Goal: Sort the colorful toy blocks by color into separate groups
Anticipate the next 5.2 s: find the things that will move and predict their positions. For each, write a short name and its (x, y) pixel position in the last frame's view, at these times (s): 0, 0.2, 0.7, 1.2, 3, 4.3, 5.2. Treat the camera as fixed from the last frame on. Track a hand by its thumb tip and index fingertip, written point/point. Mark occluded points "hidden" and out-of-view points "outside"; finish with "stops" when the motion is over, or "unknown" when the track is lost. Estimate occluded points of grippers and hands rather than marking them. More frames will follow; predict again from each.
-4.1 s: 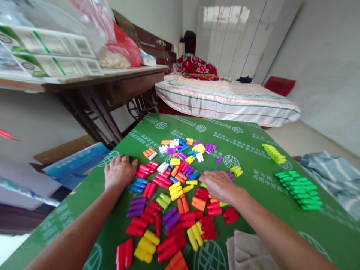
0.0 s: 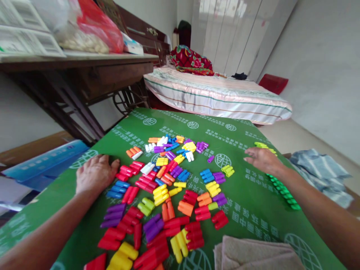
lime green triple block: (146, 206) (146, 206) (146, 206) (145, 215) (268, 151) hidden hidden
right hand: (245, 158)/(244, 154) (232, 173)/(228, 169) (202, 188)/(198, 188) (150, 212)/(145, 218) (263, 146)/(267, 145) (226, 186)/(222, 185) (217, 210)/(219, 215)

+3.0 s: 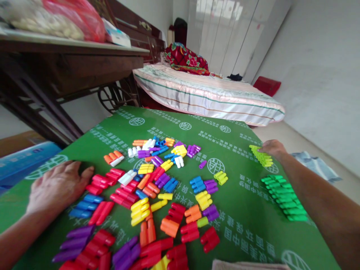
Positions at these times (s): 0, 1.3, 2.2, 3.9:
red double block: (210, 239) (210, 239) (209, 247) (205, 252)
right hand: (258, 150)/(262, 149) (219, 199)/(215, 197) (208, 228)/(210, 234) (211, 229)/(207, 225)

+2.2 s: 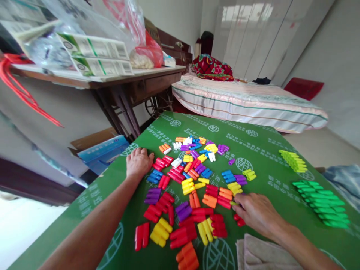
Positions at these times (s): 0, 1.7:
right hand: (238, 205)/(239, 211) (241, 206)/(237, 204)

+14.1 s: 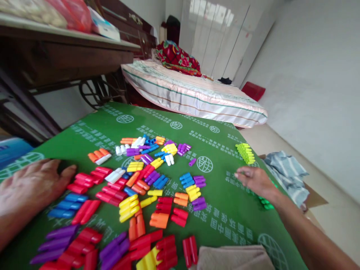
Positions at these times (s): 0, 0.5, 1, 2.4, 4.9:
red double block: (190, 251) (190, 251) (189, 252) (192, 259) (190, 259)
blue triple block: (68, 205) (68, 205) (68, 205) (93, 228) (85, 232)
right hand: (236, 174)/(235, 176) (206, 236)/(201, 226) (201, 248)/(196, 248) (202, 258)/(198, 251) (203, 254)/(199, 248)

